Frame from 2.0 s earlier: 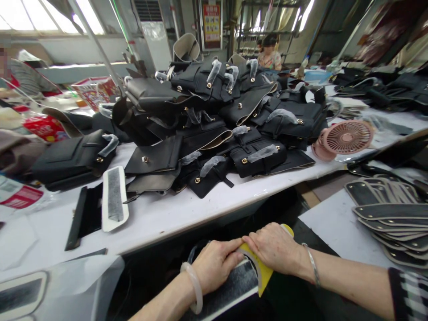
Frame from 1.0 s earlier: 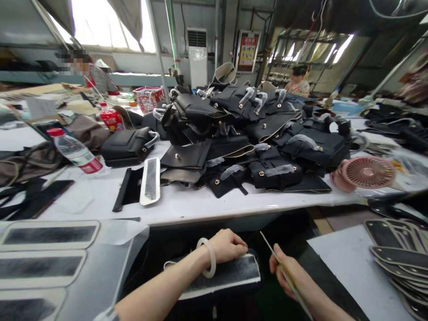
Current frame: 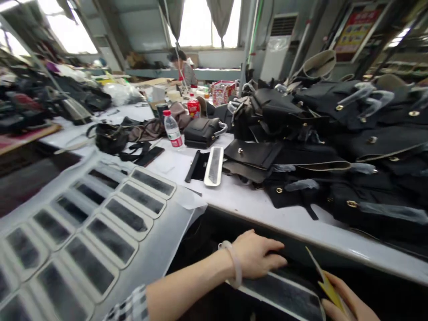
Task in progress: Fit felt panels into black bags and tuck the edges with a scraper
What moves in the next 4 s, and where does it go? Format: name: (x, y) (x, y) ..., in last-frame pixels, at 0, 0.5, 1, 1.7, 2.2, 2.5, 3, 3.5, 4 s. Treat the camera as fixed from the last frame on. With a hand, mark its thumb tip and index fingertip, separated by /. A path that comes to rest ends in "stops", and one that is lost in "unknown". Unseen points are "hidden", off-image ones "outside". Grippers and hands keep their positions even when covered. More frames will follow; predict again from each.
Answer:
yellow scraper: (331, 290) (265, 262) (241, 252) (227, 241) (227, 240) (226, 236) (228, 237) (231, 241) (239, 251)
black bag with felt panel: (278, 294) (243, 278) (240, 273) (242, 273) (227, 267) (227, 266) (227, 265) (228, 268) (229, 279)
left hand: (282, 260)/(283, 246) (216, 249)/(225, 251) (228, 244)/(230, 243) (228, 243)/(230, 249) (212, 248)/(208, 232) (218, 252)/(214, 243) (217, 251)/(217, 254) (216, 253)/(217, 259) (218, 254)/(218, 261)
right hand: (322, 291)/(317, 273) (252, 249)/(264, 256) (232, 241)/(243, 245) (217, 238)/(226, 238) (215, 239)/(224, 236) (212, 238)/(222, 234) (210, 235)/(221, 236) (213, 238)/(225, 241) (220, 243)/(231, 251)

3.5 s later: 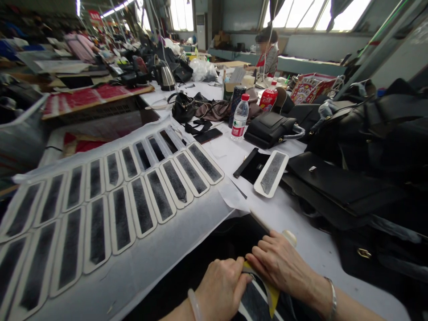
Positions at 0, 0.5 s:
yellow scraper: (270, 275) (276, 293)
black bag with felt panel: (257, 303) (256, 317)
right hand: (249, 256)/(261, 267) (255, 266)/(262, 282)

